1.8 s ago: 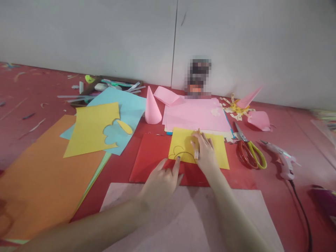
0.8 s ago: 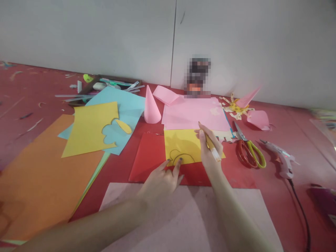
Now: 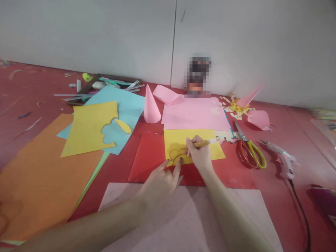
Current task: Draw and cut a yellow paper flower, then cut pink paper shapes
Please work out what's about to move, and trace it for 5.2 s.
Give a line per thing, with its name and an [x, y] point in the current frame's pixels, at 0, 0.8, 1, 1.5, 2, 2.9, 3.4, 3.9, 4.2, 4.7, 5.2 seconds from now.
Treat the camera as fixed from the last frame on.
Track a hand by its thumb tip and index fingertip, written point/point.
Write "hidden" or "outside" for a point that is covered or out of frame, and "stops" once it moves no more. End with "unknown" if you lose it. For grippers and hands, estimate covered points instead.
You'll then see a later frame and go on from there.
yellow pen with white cap: [200, 144] [199, 145] [200, 144] [200, 144] [204, 143] [211, 147] [203, 149] [201, 150] [201, 150] [201, 150] [207, 149]
right hand: [187, 138]/[191, 148] [186, 140]/[191, 150] [188, 139]/[192, 149] [188, 138]/[192, 148] [192, 136]/[196, 147] [199, 140]/[197, 146] [191, 144]/[194, 150] [190, 145]/[193, 150] [189, 145]/[192, 151] [191, 144]/[194, 151] [194, 142]/[198, 150]

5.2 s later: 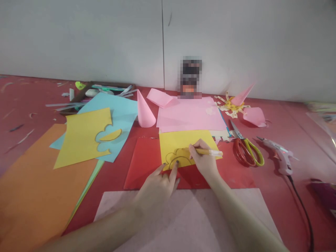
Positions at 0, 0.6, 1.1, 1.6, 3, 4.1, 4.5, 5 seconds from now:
right hand: [189, 145]/[194, 152] [189, 146]/[193, 153] [192, 145]/[196, 152] [194, 145]/[199, 153] [190, 145]/[194, 153] [196, 145]/[200, 153] stops

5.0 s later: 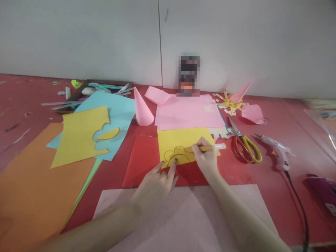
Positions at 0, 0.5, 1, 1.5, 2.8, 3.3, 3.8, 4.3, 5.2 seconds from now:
yellow paper with flower drawing: [186, 146] [186, 146] [186, 146] [184, 142] [177, 143] [173, 149] stops
yellow pen with white cap: [205, 148] [205, 149] [210, 145] [213, 151] [202, 144] [204, 143] [207, 147] [203, 148] [202, 148]
left hand: [174, 177]/[175, 162] [175, 178]/[176, 163] [171, 166]/[173, 158] [165, 162]/[172, 157] [170, 167]/[181, 163] [178, 180]/[186, 178] [178, 180]/[187, 176] [180, 176]/[182, 170] [179, 176]/[181, 172]
right hand: [194, 145]/[199, 152] [194, 146]/[199, 152] [199, 137]/[200, 144] [204, 140]/[202, 139] [196, 139]/[193, 135] [198, 137]/[194, 132] [196, 138]/[194, 145] [190, 141]/[195, 151] [189, 142]/[195, 150]

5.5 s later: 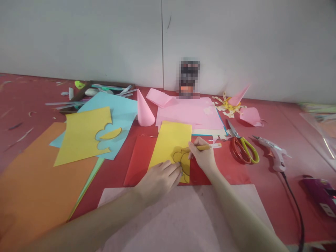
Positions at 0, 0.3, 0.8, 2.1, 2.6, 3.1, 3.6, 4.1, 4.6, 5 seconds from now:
yellow pen with white cap: [202, 148] [203, 146] [202, 148] [205, 148] [206, 148] [207, 148] [206, 147] [209, 148] stops
left hand: [179, 175]/[181, 172] [180, 175]/[181, 172] [179, 175]/[181, 171] [178, 171]/[181, 161] [177, 168]/[175, 156] stops
right hand: [189, 142]/[195, 151] [191, 141]/[196, 149] [190, 141]/[196, 150] [194, 140]/[199, 150] [195, 140]/[200, 150] [196, 140]/[202, 150] [195, 140]/[200, 150] [199, 141]/[205, 150] stops

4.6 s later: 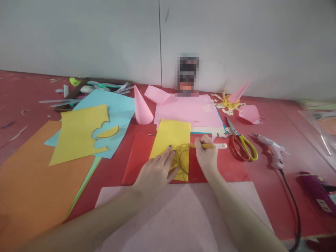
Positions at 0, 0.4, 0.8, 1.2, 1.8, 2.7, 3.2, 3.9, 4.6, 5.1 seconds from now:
yellow pen with white cap: [207, 146] [209, 146] [211, 147] [210, 146] [217, 142] [209, 142] [205, 131] [211, 121] [200, 119] [209, 141]
left hand: [176, 167]/[174, 154] [176, 167]/[174, 154] [175, 166]/[174, 154] [176, 167]/[174, 153] [166, 154]/[170, 145] [172, 159]/[174, 145] [186, 187]/[191, 185] [173, 142]/[174, 145] [169, 141]/[173, 140] [170, 141]/[173, 140]
right hand: [198, 139]/[204, 148] [200, 140]/[205, 149] [200, 139]/[206, 149] [200, 140]/[206, 149] [209, 132]/[209, 142] [199, 133]/[199, 142] [204, 134]/[205, 125] [211, 127]/[205, 129] [196, 131]/[197, 134] [191, 138]/[190, 136]

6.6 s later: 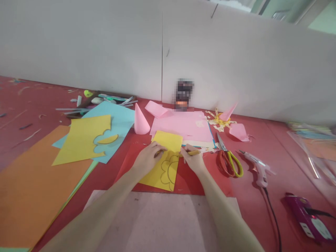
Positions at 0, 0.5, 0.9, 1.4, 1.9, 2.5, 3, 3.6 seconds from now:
yellow paper with flower drawing: [164, 160] [164, 160] [164, 160] [164, 160] [164, 160] [162, 160] [185, 133] [179, 137]
yellow pen with white cap: [194, 153] [194, 152] [198, 149] [200, 132] [198, 136] [198, 136] hidden hidden
left hand: [162, 152]/[166, 152] [161, 152]/[166, 152] [161, 152]/[166, 152] [161, 152]/[166, 151] [160, 152]/[166, 152] [162, 152]/[167, 151] [162, 144]/[164, 138] [171, 154]/[172, 154]
right hand: [182, 148]/[187, 157] [182, 148]/[189, 156] [186, 144]/[189, 152] [200, 138]/[197, 131] [196, 140]/[192, 143] [180, 152]/[178, 149] [194, 144]/[196, 147] [203, 146]/[202, 146]

